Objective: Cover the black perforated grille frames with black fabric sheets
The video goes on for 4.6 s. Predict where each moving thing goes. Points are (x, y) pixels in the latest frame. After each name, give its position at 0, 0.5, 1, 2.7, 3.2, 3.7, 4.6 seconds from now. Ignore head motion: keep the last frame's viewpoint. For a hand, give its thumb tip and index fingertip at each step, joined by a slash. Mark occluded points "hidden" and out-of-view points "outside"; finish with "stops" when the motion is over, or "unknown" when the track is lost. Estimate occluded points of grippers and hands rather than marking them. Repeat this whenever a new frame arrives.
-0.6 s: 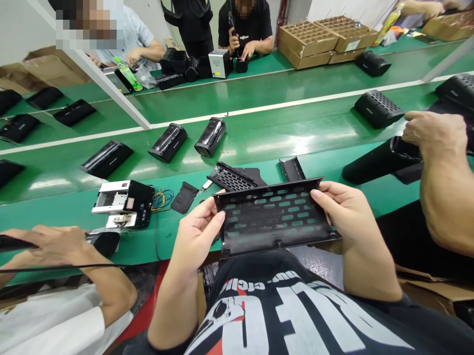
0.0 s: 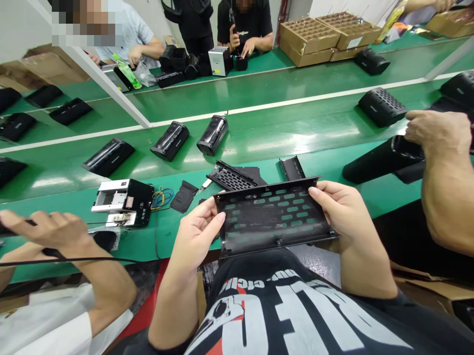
black perforated grille frame: (271, 214) (270, 214) (270, 212) (320, 160) (314, 168) stops
black fabric sheet: (271, 217) (270, 216) (270, 214) (320, 160) (314, 168) stops
black fabric sheet: hidden hidden hidden hidden hidden (209, 218) (213, 238)
stack of black fabric sheets: (209, 215) (209, 215) (209, 215) (209, 215) (209, 215) (208, 220) (210, 238)
left hand: (225, 216)/(225, 199) (225, 214)/(224, 198) (227, 212)/(228, 197) (227, 206)/(225, 200) (219, 211)/(218, 206) (209, 231)/(205, 225) (214, 237)/(207, 234)
right hand: (311, 191)/(309, 195) (310, 191)/(307, 194) (310, 192)/(303, 193) (394, 138)/(390, 139) (345, 164)/(339, 165) unknown

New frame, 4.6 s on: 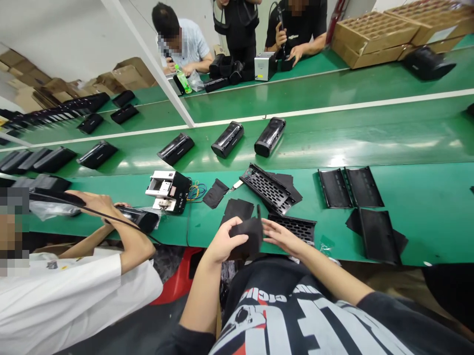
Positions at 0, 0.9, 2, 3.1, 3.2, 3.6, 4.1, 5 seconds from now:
black fabric sheet: (246, 237) (306, 255) (281, 216) (296, 219) (295, 220) (292, 225) (294, 229) (297, 232)
stack of black fabric sheets: (244, 237) (303, 258) (255, 222) (249, 213) stops
left hand: (247, 236)/(240, 232) (260, 249)/(260, 233) (258, 224)/(260, 222) (289, 225)/(286, 220) (286, 223)/(284, 221) (278, 226)/(278, 223) (278, 225)/(277, 227) (273, 230)/(266, 223)
right hand: (270, 235)/(261, 225) (342, 236)/(322, 230) (313, 206)/(311, 211) (317, 209)/(310, 206) (319, 210)/(311, 208) (305, 222)/(301, 217) (308, 229)/(309, 233) (312, 230)/(320, 227)

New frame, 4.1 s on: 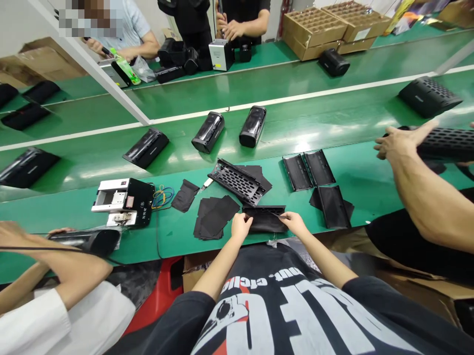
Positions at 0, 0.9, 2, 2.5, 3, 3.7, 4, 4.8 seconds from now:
black perforated grille frame: (264, 217) (269, 218) (275, 215) (316, 215) (309, 230) stops
black fabric sheet: (264, 221) (268, 222) (272, 217) (315, 215) (309, 224) stops
black fabric sheet: hidden hidden hidden hidden (218, 215) (219, 217) (222, 220) (242, 209)
stack of black fabric sheets: (216, 216) (216, 216) (216, 216) (216, 216) (216, 216) (211, 223) stops
left hand: (252, 219)/(251, 221) (246, 226)/(240, 220) (236, 212)/(232, 208) (230, 221)/(225, 223) (211, 231)/(201, 226) (211, 227)/(207, 224) (225, 225)/(221, 224) (214, 219)/(214, 223)
right hand: (279, 217)/(280, 220) (282, 217)/(288, 213) (301, 203)/(301, 204) (324, 235)/(327, 240) (323, 239)/(329, 239) (241, 231)/(236, 228) (226, 236)/(227, 230) (263, 197)/(262, 202)

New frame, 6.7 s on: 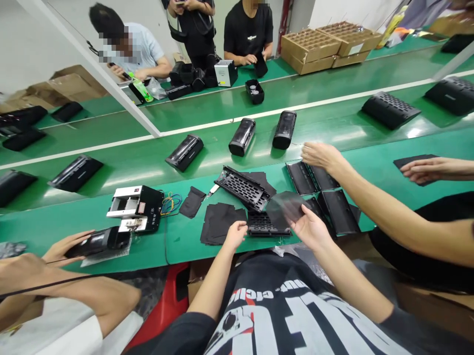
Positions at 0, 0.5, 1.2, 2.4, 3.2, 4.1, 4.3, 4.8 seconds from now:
black perforated grille frame: (268, 223) (268, 223) (268, 223) (268, 223) (265, 219) (261, 215) (263, 212) (266, 212)
black fabric sheet: (285, 210) (287, 220) (279, 224) (268, 224) (265, 225) (262, 221) (263, 219) (264, 218)
left hand: (247, 228)/(247, 224) (271, 237)/(269, 215) (247, 235)/(246, 211) (251, 220)/(248, 211) (246, 218)/(244, 220) (242, 217)/(241, 214) (243, 218)/(239, 211) (244, 217)/(239, 209)
right hand: (300, 207)/(293, 200) (307, 211)/(293, 206) (337, 211)/(307, 203) (285, 219)/(285, 218) (279, 217)/(283, 213) (281, 210)/(280, 207) (284, 208)/(281, 205) (285, 208)/(284, 206)

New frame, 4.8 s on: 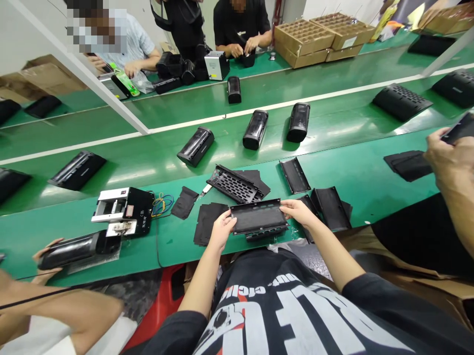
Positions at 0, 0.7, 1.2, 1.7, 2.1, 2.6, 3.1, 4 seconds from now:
black perforated grille frame: (258, 216) (259, 217) (261, 220) (262, 220) (306, 169) hidden hidden (317, 172)
black fabric sheet: (258, 218) (259, 219) (261, 221) (261, 221) (306, 169) hidden hidden (317, 172)
left hand: (237, 219)/(232, 210) (237, 218)/(234, 211) (239, 217)/(238, 211) (239, 214)/(238, 210) (219, 218)/(220, 215) (206, 232)/(201, 229) (193, 235)/(190, 233) (229, 228)/(228, 228)
right hand: (278, 209)/(277, 206) (281, 206)/(281, 208) (284, 206)/(282, 208) (282, 209)/(282, 213) (326, 179)/(323, 182) unknown

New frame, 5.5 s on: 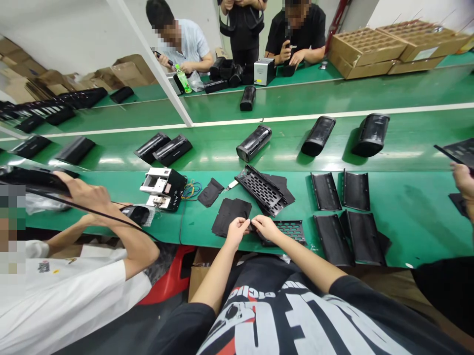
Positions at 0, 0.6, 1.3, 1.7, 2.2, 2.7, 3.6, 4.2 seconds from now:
black fabric sheet: (258, 232) (259, 232) (261, 213) (303, 201) (299, 200) (294, 212) (284, 232) (278, 231)
stack of black fabric sheets: (230, 216) (230, 216) (236, 215) (240, 222) (243, 220) stops
left hand: (250, 220)/(247, 223) (251, 220)/(248, 224) (235, 216)/(233, 219) (229, 219)/(227, 221) (235, 209)/(228, 200) (279, 222)/(283, 216) (268, 236)/(267, 223) (262, 227)/(262, 222)
right hand: (252, 221)/(254, 227) (252, 223)/(252, 228) (284, 205)/(284, 206) (324, 197)/(324, 198) (324, 198)/(323, 198) (324, 198)/(317, 197) (304, 219)/(298, 216) (297, 228)/(301, 225)

